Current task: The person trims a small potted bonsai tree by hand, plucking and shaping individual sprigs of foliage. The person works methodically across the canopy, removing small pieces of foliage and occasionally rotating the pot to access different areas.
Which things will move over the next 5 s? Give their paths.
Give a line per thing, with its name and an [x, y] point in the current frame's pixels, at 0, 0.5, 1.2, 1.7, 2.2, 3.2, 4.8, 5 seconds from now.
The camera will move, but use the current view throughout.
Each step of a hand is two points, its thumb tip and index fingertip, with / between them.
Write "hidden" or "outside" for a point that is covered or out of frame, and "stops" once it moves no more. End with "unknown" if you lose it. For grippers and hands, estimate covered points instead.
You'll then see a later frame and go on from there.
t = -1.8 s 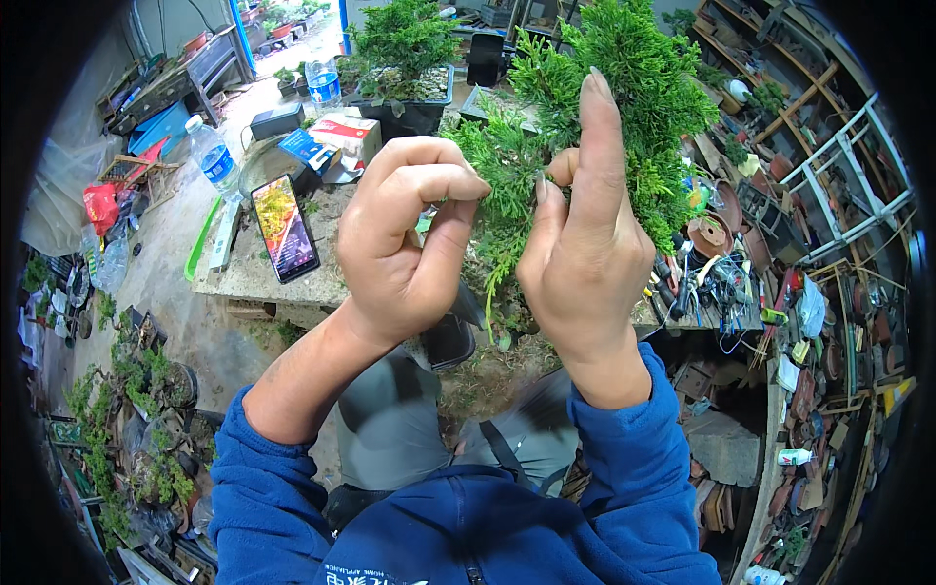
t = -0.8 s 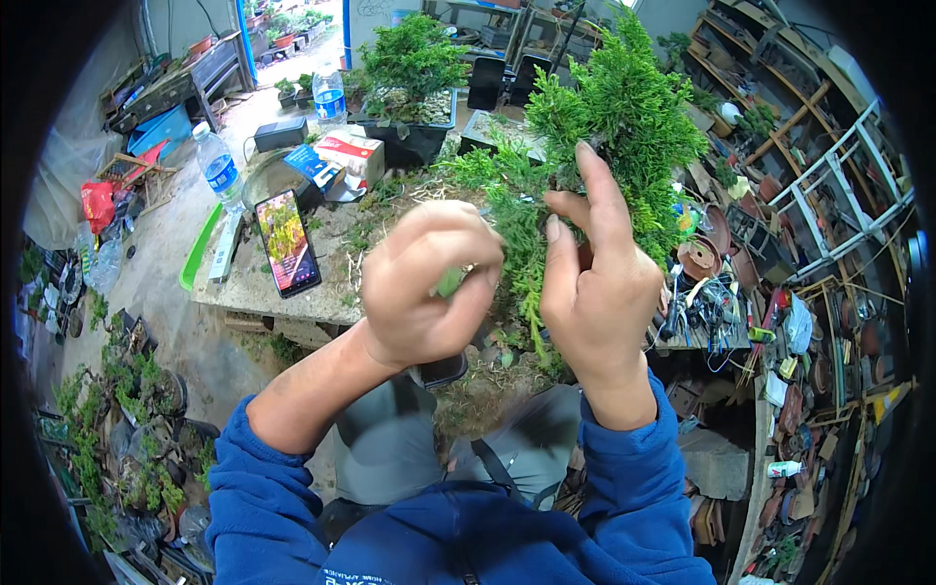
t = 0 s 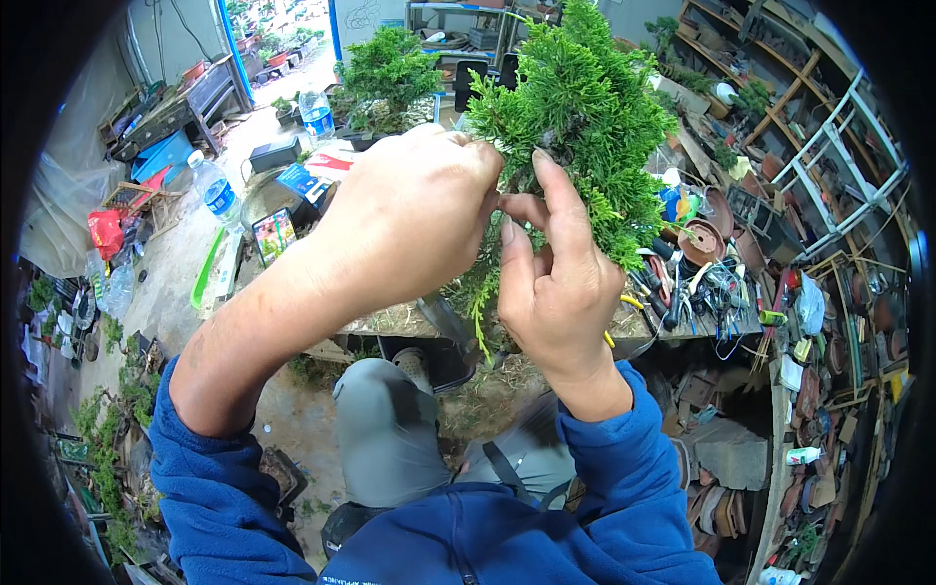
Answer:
left hand: [471, 193]/[468, 187] [477, 179]/[456, 101] [427, 138]/[431, 134] [465, 211]/[457, 182] [474, 223]/[470, 201] [492, 215]/[482, 209] [456, 199]/[453, 180] [469, 210]/[461, 181]
right hand: [515, 231]/[546, 152] [514, 224]/[545, 146] [510, 214]/[517, 197] [502, 217]/[495, 193] [512, 216]/[517, 196] [517, 222]/[526, 193] [498, 222]/[514, 197] [502, 225]/[509, 209]

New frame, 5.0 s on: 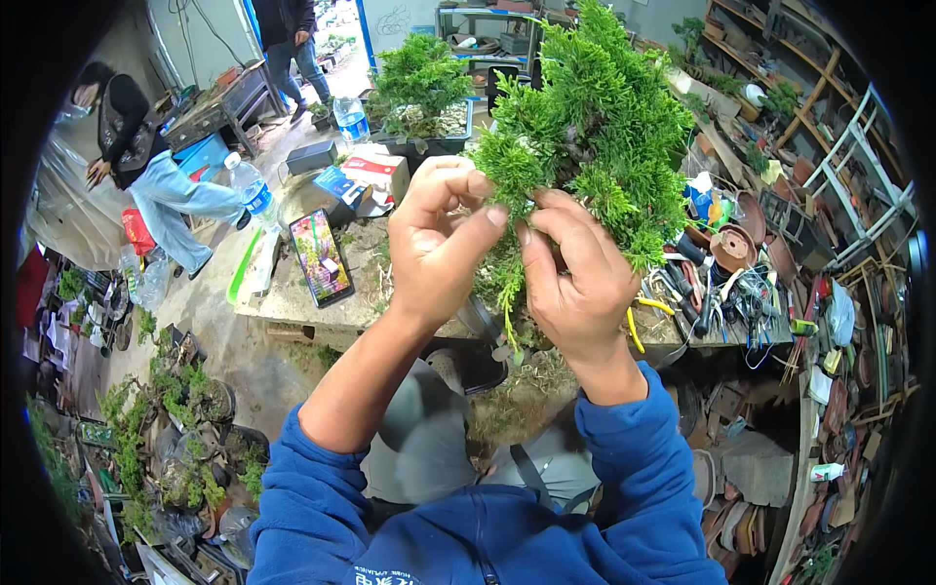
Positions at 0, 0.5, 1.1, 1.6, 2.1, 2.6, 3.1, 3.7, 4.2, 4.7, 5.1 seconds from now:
left hand: [498, 211]/[490, 183] [514, 215]/[508, 198] [506, 203]/[503, 199] [460, 217]/[464, 211] [502, 217]/[513, 192] [494, 218]/[508, 193] [478, 228]/[476, 194] [490, 211]/[504, 185] [468, 212]/[466, 193] [489, 204]/[479, 195] [498, 184]/[495, 190]

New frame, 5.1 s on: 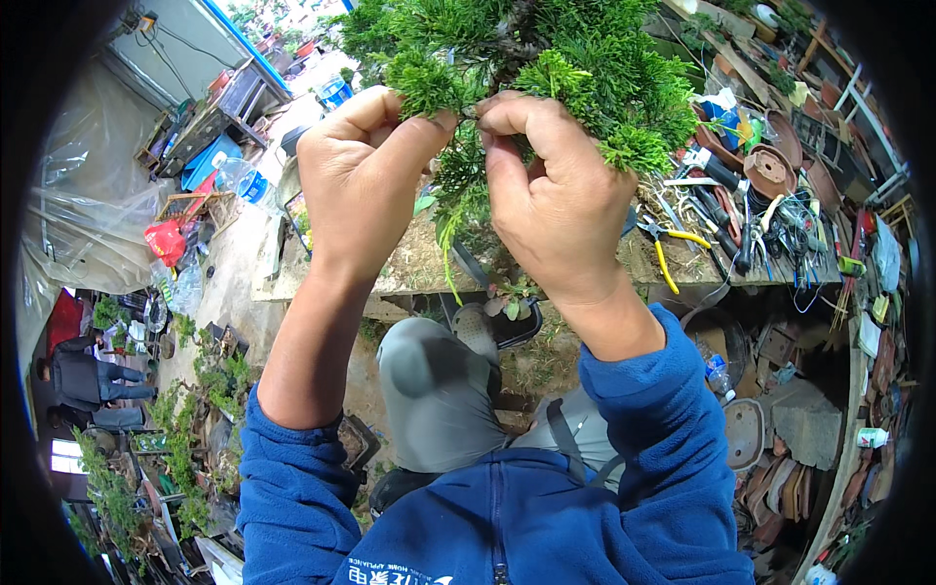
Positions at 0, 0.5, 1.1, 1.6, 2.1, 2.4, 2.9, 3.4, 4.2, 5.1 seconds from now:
potted juniper bonsai tree: [529, 70] [527, 68] [528, 59] [521, 57] [524, 52] [530, 53] [534, 58] [538, 53] [534, 51] [529, 57]
left hand: [443, 113]/[443, 121] [391, 115]/[373, 146] [422, 75]/[404, 61] [405, 146]/[381, 139] [396, 128]/[384, 124] [392, 123]/[398, 104] [453, 137]/[465, 126] [456, 133]/[461, 129] [427, 124]/[416, 144] [438, 142]/[434, 137]
right hand: [506, 137]/[492, 120] [501, 130]/[495, 111] [488, 116]/[490, 72] [479, 126]/[489, 120] [490, 141]/[498, 123] [484, 156]/[476, 125] [497, 159]/[487, 132] [493, 165]/[488, 141] [495, 164]/[490, 144] [482, 151]/[485, 101]

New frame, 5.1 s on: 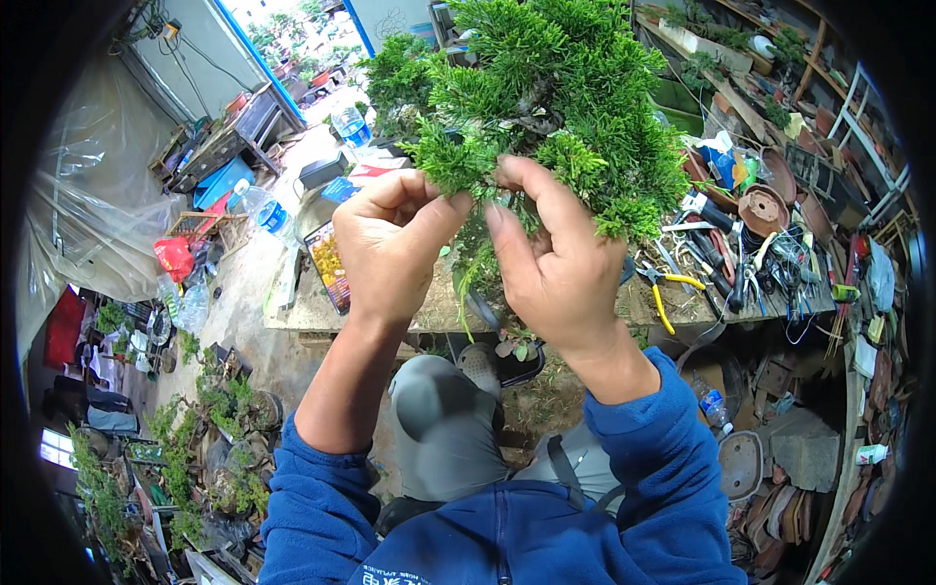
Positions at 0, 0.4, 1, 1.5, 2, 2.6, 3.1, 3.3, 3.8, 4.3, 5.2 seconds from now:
left hand: [462, 198]/[459, 193] [468, 185]/[460, 201] [395, 154]/[399, 156] [444, 192]/[434, 168] [448, 196]/[437, 194] [452, 188]/[434, 191] [390, 146]/[362, 126] [445, 174]/[444, 142] [430, 155]/[433, 167] [434, 189]/[437, 158] [436, 213]/[461, 169]
right hand: [500, 209]/[506, 165] [499, 204]/[500, 166] [505, 204]/[505, 168] [506, 219]/[489, 186] [508, 226]/[489, 194] [508, 231]/[484, 199] [507, 221]/[492, 180] [497, 222]/[494, 170] [462, 217]/[469, 173] [483, 220]/[477, 188] [485, 235]/[479, 203]

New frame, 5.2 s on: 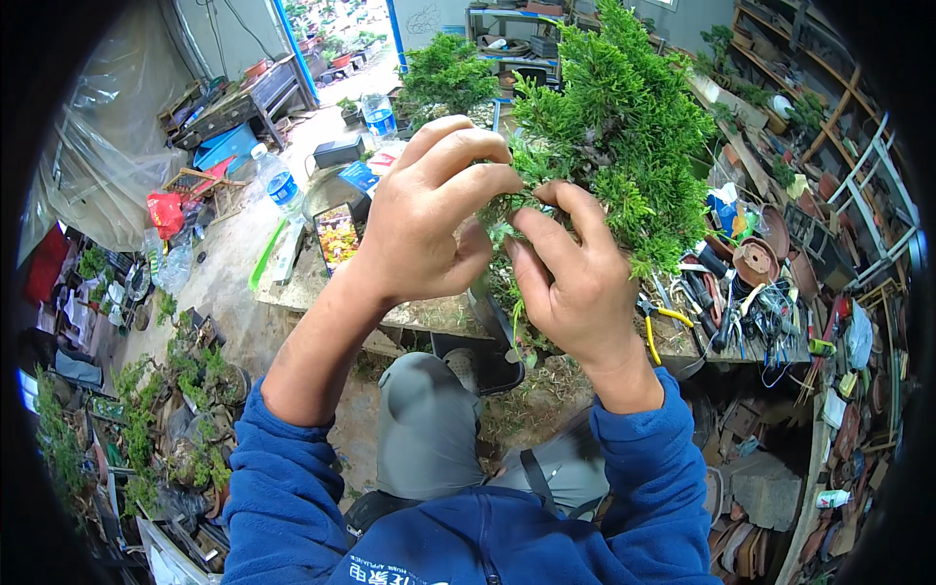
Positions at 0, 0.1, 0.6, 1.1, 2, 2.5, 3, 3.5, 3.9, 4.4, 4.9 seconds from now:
left hand: [479, 216]/[517, 180] [484, 220]/[522, 182] [498, 193]/[510, 182] [435, 107]/[437, 98] [481, 160]/[499, 139] [485, 193]/[510, 152] [501, 195]/[500, 167] [516, 166]/[512, 161] [452, 125]/[476, 106] [494, 164]/[499, 137] [524, 193]/[524, 169]
right hand: [519, 245]/[522, 214] [523, 244]/[522, 214] [524, 243]/[533, 202] [524, 239]/[550, 175] [547, 177]/[554, 168] [540, 183]/[546, 169] [536, 189]/[542, 176] [537, 190]/[542, 181] [532, 191]/[553, 155] [554, 158]/[561, 146] [556, 160]/[559, 149]

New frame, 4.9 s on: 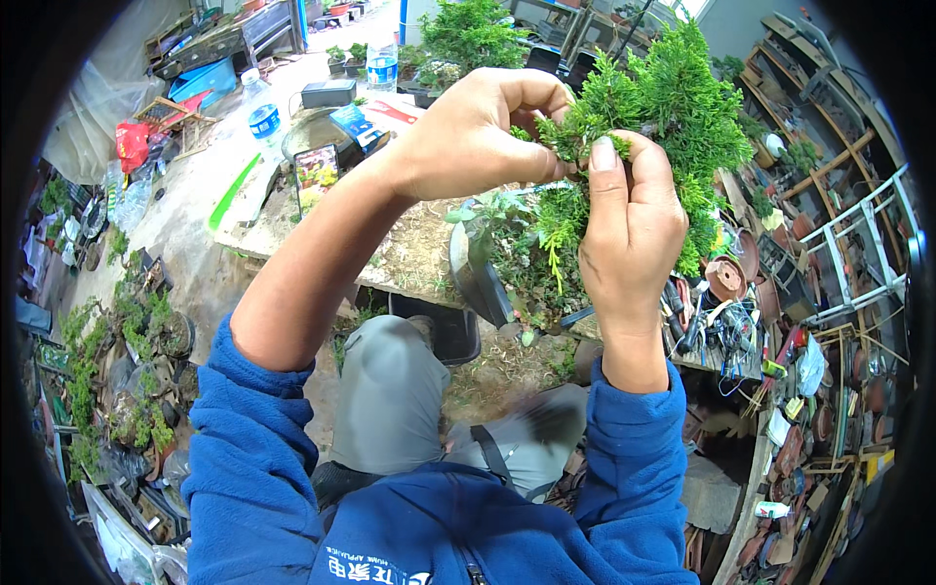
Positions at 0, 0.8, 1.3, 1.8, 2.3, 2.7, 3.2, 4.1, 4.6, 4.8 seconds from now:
left hand: [562, 168]/[565, 144] [536, 78]/[569, 68] [551, 168]/[574, 138] [537, 95]/[538, 109] [542, 138]/[598, 84] [548, 140]/[583, 123] [554, 155]/[542, 130] [582, 84]/[581, 73] [557, 149]/[571, 126] [583, 149]/[575, 135]
right hand: [607, 144]/[605, 134] [609, 144]/[605, 138] [612, 144]/[607, 136] [608, 149]/[603, 140] [586, 157]/[590, 142] [593, 160]/[592, 147] [582, 162]/[580, 151] stops

